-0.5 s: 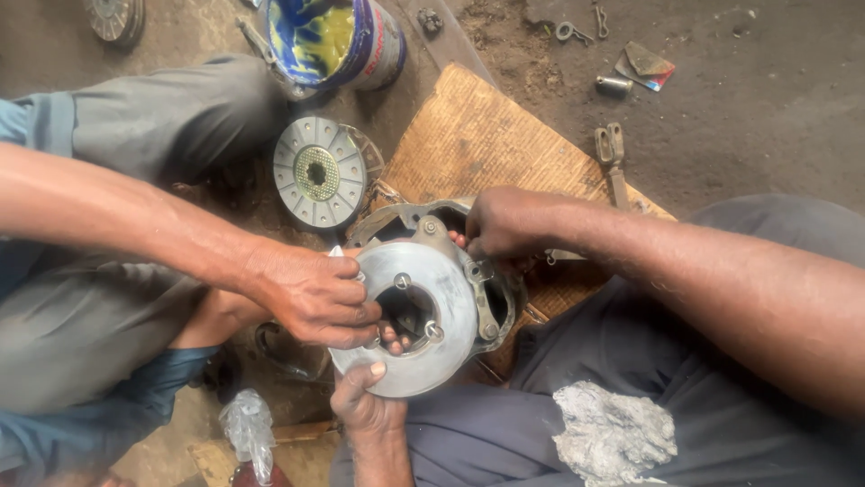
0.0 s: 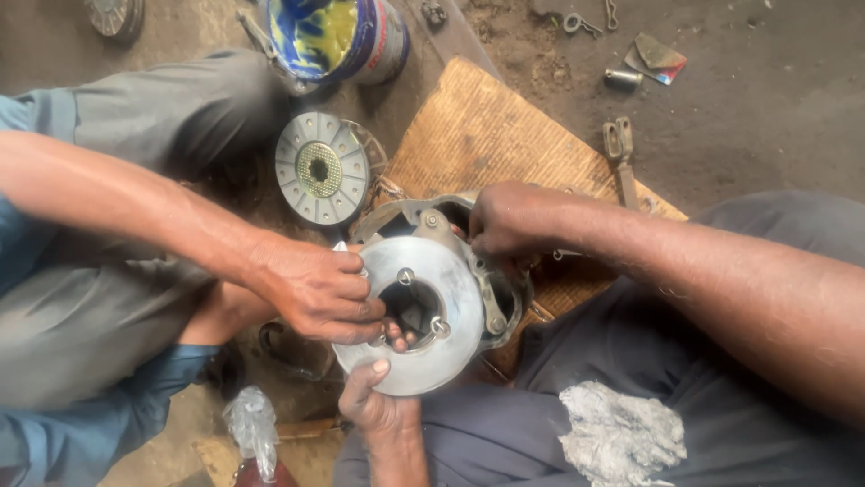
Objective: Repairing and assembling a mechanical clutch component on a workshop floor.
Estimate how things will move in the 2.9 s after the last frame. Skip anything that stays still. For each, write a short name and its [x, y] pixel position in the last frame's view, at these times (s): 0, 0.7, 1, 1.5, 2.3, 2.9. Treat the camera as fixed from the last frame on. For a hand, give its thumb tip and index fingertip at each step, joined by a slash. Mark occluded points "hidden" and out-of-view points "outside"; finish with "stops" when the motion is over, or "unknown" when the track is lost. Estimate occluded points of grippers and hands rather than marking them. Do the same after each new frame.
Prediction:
silver ring-shaped clutch plate assembly: [408, 314] [406, 318] [407, 324] [403, 320] [400, 326] [400, 330]
left hand: [378, 372]/[366, 312] [375, 376]/[357, 311] [376, 372]/[360, 309] [376, 373]/[360, 314] [373, 380]/[369, 330] [374, 388]/[369, 339]
right hand: [476, 254]/[479, 253] [462, 254]/[486, 259] [471, 255]/[479, 252] [486, 320]/[514, 305] [489, 303]/[455, 243] [478, 318]/[458, 250]

